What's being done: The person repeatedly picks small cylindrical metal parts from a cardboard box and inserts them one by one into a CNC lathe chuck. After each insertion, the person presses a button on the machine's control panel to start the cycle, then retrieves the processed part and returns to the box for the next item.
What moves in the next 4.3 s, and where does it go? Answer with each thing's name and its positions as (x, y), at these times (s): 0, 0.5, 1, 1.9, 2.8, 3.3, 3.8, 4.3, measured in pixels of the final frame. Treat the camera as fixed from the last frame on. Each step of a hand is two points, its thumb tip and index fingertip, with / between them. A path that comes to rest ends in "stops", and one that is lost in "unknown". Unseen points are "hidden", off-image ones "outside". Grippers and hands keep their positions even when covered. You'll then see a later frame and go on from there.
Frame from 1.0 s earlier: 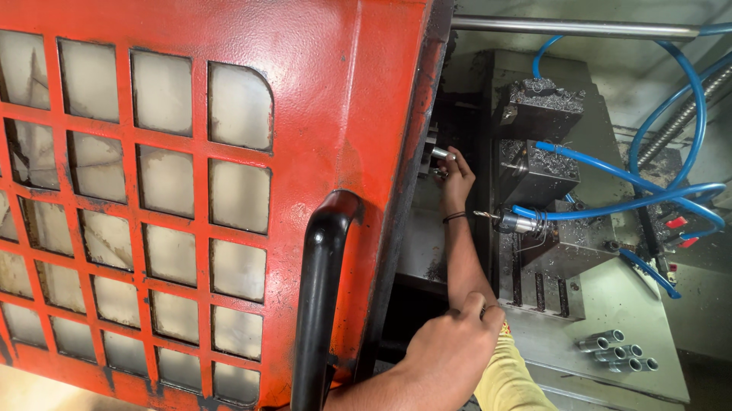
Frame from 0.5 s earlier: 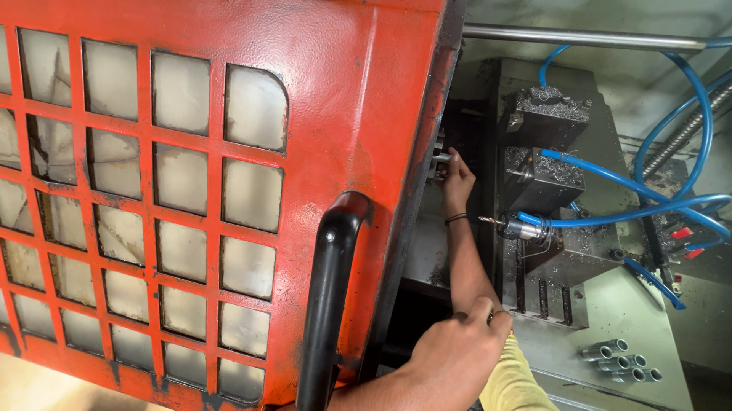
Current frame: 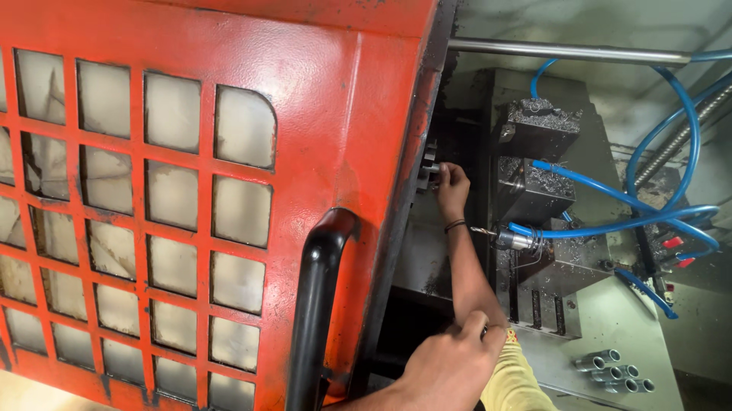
left hand: (472, 376)/(488, 332) (490, 368)/(491, 345) (474, 350)/(492, 325) (485, 405)/(523, 403) outside outside outside outside
right hand: (442, 163)/(439, 164) (442, 159)/(438, 173) (440, 196)/(434, 199) outside outside outside outside outside

